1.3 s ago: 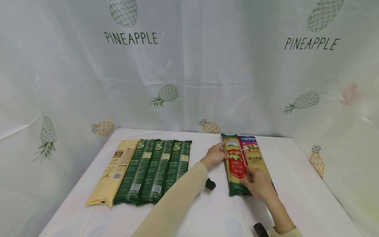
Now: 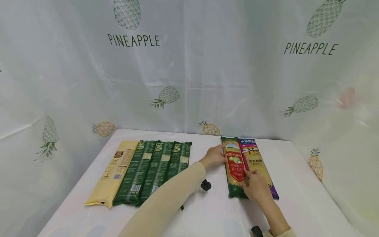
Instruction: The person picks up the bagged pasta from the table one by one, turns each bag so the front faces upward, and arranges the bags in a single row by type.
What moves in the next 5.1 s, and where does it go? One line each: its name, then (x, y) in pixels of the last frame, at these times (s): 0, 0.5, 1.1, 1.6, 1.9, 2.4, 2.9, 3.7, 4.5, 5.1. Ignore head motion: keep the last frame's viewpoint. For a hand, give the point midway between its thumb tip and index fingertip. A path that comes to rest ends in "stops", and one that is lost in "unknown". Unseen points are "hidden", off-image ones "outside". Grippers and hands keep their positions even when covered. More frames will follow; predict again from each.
green Olivoilà pasta bag: (177, 169) (177, 169) (177, 169) (177, 169) (178, 173) (185, 172) (188, 170) (193, 166) (194, 165) (195, 162)
left hand: (228, 154) (212, 150) (180, 146) (176, 150) (177, 151) (182, 151) (185, 146) (192, 139) (193, 138) (201, 137)
right hand: (245, 179) (246, 180) (204, 185) (181, 187) (180, 188) (190, 186) (194, 184) (199, 181) (201, 179) (201, 177)

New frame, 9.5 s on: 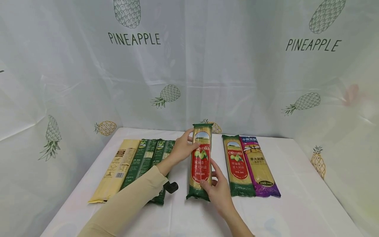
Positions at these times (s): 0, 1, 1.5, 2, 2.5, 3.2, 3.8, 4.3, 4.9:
green Olivoilà pasta bag: (201, 161) (211, 162) (217, 163) stops
left hand: (198, 136) (207, 139) (213, 143) (212, 145) stops
right hand: (206, 170) (219, 172) (225, 171) (224, 172) (224, 171) (225, 172) (224, 175) (221, 175) (220, 177)

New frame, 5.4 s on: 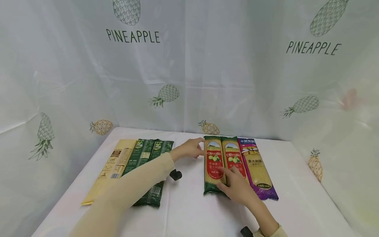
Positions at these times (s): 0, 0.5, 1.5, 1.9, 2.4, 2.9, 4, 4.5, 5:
green Olivoilà pasta bag: (155, 170) (155, 170) (155, 170) (156, 172) (166, 171) (174, 170) (188, 168) stops
left hand: (207, 148) (175, 138) (155, 150) (156, 150) (163, 150) (171, 147) (190, 142) (194, 140) (194, 140)
right hand: (220, 179) (205, 177) (160, 186) (157, 187) (170, 183) (180, 183) (194, 176) (190, 176) (190, 176)

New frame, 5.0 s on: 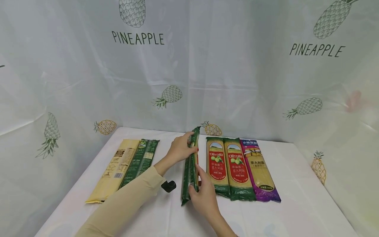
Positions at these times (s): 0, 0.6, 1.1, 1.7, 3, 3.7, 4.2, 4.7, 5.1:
left hand: (196, 140) (192, 139) (189, 141) (192, 141) (186, 140) (188, 140) (188, 143) (191, 146) (194, 145)
right hand: (193, 176) (196, 173) (195, 177) (197, 175) (198, 172) (201, 171) (200, 172) (201, 173) (203, 169)

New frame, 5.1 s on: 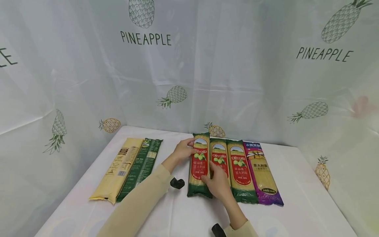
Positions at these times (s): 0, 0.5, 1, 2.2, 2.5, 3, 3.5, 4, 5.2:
left hand: (197, 145) (196, 148) (197, 148) (197, 149) (196, 148) (196, 149) (197, 150) (181, 148) (143, 147)
right hand: (206, 170) (204, 173) (204, 174) (205, 175) (204, 174) (205, 174) (205, 175) (201, 178) (139, 185)

